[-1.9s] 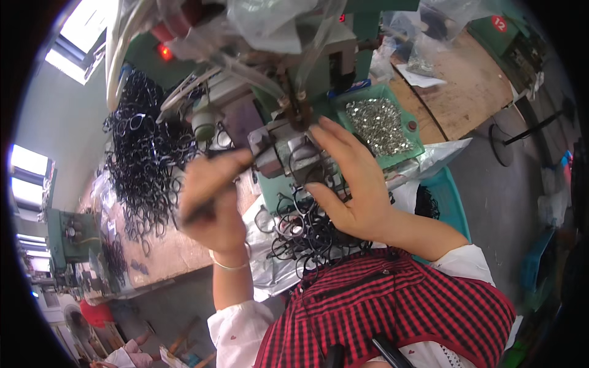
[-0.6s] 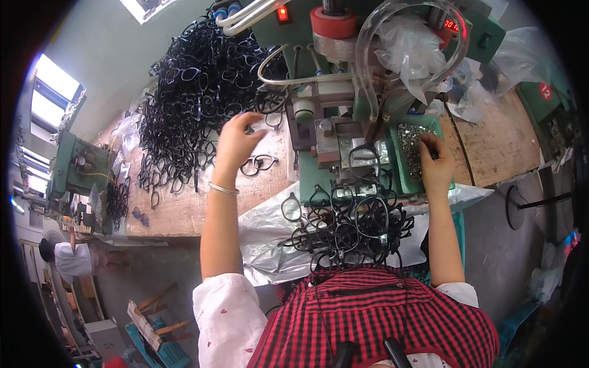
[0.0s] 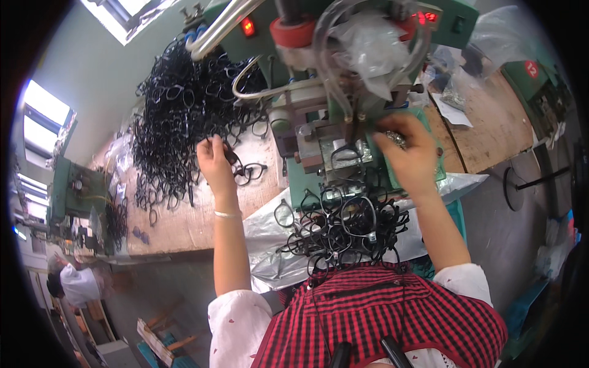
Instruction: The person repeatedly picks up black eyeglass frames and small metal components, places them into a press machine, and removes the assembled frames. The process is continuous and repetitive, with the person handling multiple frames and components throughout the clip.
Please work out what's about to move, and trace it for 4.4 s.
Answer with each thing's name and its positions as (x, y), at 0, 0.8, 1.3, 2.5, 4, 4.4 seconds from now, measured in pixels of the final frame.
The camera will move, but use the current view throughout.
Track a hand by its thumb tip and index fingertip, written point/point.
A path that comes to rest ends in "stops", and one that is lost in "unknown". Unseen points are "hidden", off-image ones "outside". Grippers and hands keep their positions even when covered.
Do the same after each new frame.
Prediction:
black eyeglass frame: (234, 161) (285, 172) (346, 179) (342, 188) hidden hidden
black eyeglass frame: hidden hidden (257, 170) (240, 164) (372, 185) (366, 188)
left hand: (215, 136)/(217, 140) (304, 167)/(310, 162) (358, 200)/(361, 190) (227, 164)/(225, 158) (355, 176)/(362, 192) (352, 177)/(360, 198)
right hand: (378, 137)/(382, 123) (369, 160)/(371, 135) (411, 144)/(415, 139) (418, 147)/(416, 141) (414, 144)/(415, 139) (401, 137)/(399, 130)

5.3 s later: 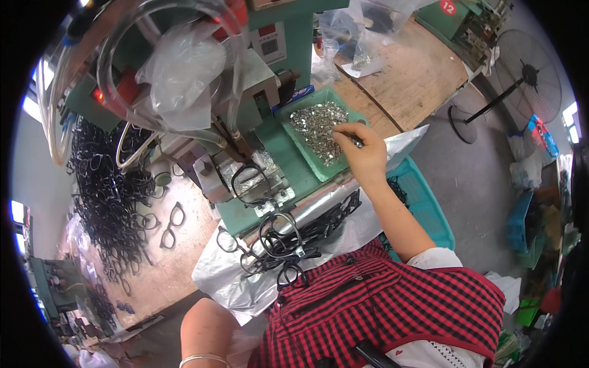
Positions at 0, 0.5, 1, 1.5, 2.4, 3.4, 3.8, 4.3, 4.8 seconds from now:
black eyeglass frame: (172, 226) (170, 219) (144, 233) (252, 190) (264, 207) (264, 207) hidden hidden hidden
black eyeglass frame: hidden hidden hidden hidden (213, 196) (145, 208) (257, 194) (249, 195) (260, 203)
left hand: (236, 323)/(229, 297) (177, 223)/(166, 218) (127, 251)/(128, 239) (277, 221)/(277, 205) (206, 195)/(201, 178) (136, 209)/(138, 202) (274, 222)/(274, 206) (281, 223)/(277, 209) (174, 201)/(170, 204)
right hand: (338, 137)/(337, 129) (257, 154)/(259, 129) (249, 166)/(247, 125) (316, 137)/(317, 132) (340, 122)/(338, 115) (245, 159)/(244, 125) (313, 134)/(311, 123) (309, 126)/(306, 120) (313, 122)/(311, 117)

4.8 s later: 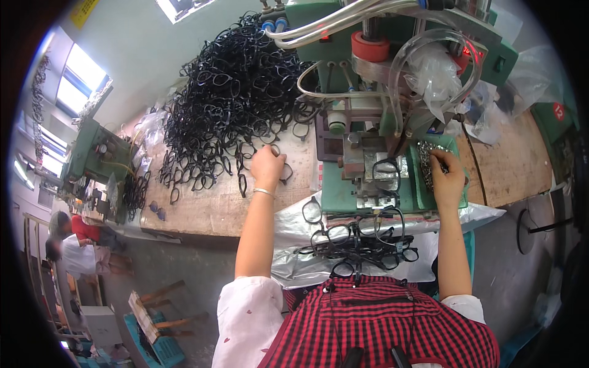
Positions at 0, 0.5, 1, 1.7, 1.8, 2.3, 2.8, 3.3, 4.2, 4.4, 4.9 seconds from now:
black eyeglass frame: (280, 164) (237, 182) (279, 155) (386, 193) (384, 191) (387, 198) (387, 198) (387, 198) hidden hidden hidden
black eyeglass frame: hidden hidden (271, 172) (271, 172) (271, 172) (271, 172) (271, 172) (265, 171) (386, 206) (388, 200) (387, 201)
left hand: (277, 155)/(271, 155) (225, 165)/(226, 167) (260, 152)/(264, 142) (381, 220)/(391, 210) (380, 219)/(391, 209) (314, 121)/(305, 113) (322, 171)/(311, 158) (261, 161)/(246, 168) (399, 200)/(401, 228) (400, 196)/(404, 220) (338, 198)/(343, 205)
right hand: (434, 161)/(435, 155) (458, 198)/(460, 192) (397, 160)/(409, 138) (436, 177)/(440, 172) (435, 176)/(439, 172) (442, 166)/(443, 164) (455, 190)/(458, 185) (403, 159)/(406, 146) (436, 170)/(439, 164) (436, 173)/(440, 169) (442, 175)/(444, 171)

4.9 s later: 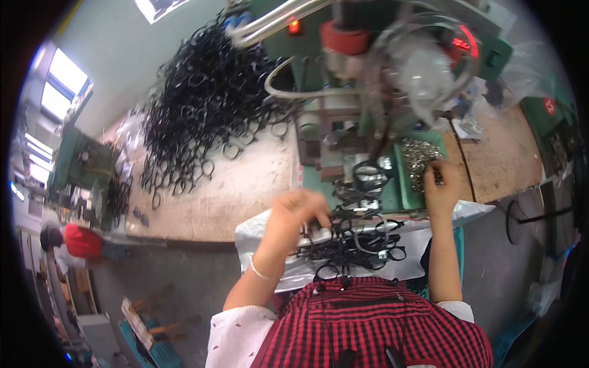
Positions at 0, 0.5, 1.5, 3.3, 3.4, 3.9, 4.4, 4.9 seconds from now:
black eyeglass frame: hidden (292, 102) (305, 196) hidden hidden hidden hidden hidden
black eyeglass frame: hidden hidden hidden (236, 155) (240, 160) (243, 172) (265, 132) (370, 228)
left hand: (318, 199)/(324, 206) (295, 103)/(292, 102) (325, 212)/(317, 213) (230, 153)/(232, 146) (235, 158)/(236, 153) (236, 164)/(239, 163) (255, 125)/(275, 122) (373, 196)/(374, 217)
right hand: (430, 170)/(432, 166) (431, 166)/(432, 159) (378, 157)/(391, 137) (436, 164)/(436, 156) (440, 170)/(441, 162) (385, 151)/(394, 135) (374, 157)/(383, 130) (428, 174)/(432, 165)

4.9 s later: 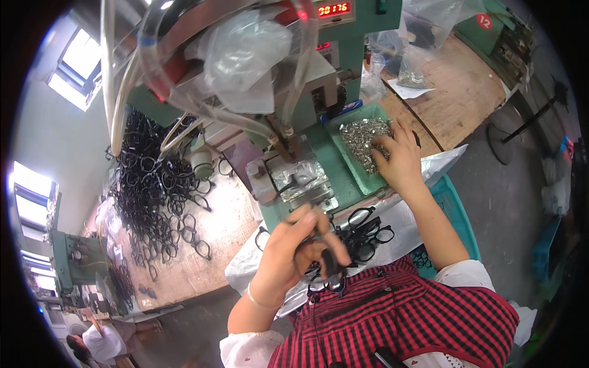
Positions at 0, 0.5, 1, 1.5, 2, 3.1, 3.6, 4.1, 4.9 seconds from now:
black eyeglass frame: (313, 241) (314, 212) (309, 212) (309, 212) (309, 212) hidden hidden hidden hidden
black eyeglass frame: (190, 228) (190, 228) (190, 228) (184, 229) (212, 225) (319, 222) hidden hidden (307, 217)
black eyeglass frame: (196, 243) (196, 243) (196, 243) (196, 243) (196, 243) (196, 243) (226, 212) (239, 213) (222, 213)
left hand: (304, 210)/(318, 227) (318, 197)/(332, 211) (256, 193)/(251, 187) (183, 233)/(180, 228) (201, 212)/(205, 215) (316, 199)/(327, 211) (244, 218)/(243, 214) (234, 207)/(226, 210) (211, 212)/(206, 210)
right hand: (374, 151)/(373, 141) (361, 146)/(360, 139) (362, 126)/(361, 117) (395, 148)/(394, 141) (308, 160)/(311, 133) (358, 153)/(356, 144) (367, 125)/(365, 117) (367, 136)/(363, 129) (296, 169)/(300, 130)

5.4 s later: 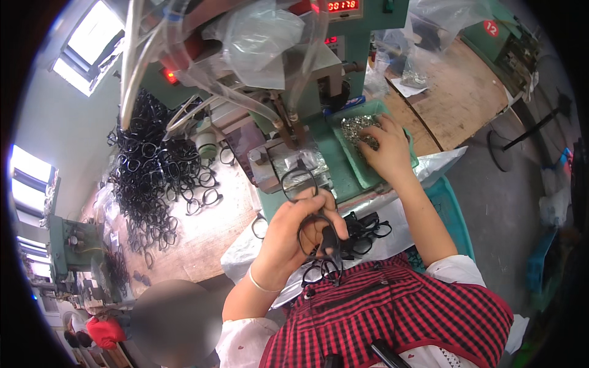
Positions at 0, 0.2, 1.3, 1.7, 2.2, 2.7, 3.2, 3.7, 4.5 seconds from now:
black eyeglass frame: (202, 201) (202, 201) (204, 201) (201, 205) (205, 215) (299, 192) (311, 200) stops
black eyeglass frame: hidden hidden hidden hidden hidden (207, 202) (207, 202) (173, 205) (195, 197)
left hand: (315, 195)/(327, 206) (317, 186)/(327, 197) (208, 203)/(201, 206) (202, 209)/(202, 215) (194, 251)/(188, 221) (318, 215)/(321, 204) (179, 228)/(169, 221) (178, 206)/(175, 208) (180, 206)/(183, 199)
right hand: (363, 142)/(364, 132) (369, 144)/(372, 138) (380, 141)/(379, 136) (321, 150)/(322, 134) (305, 160)/(307, 127) (372, 146)/(373, 139) (391, 125)/(388, 120) (401, 132)/(400, 123) (307, 154)/(315, 120)

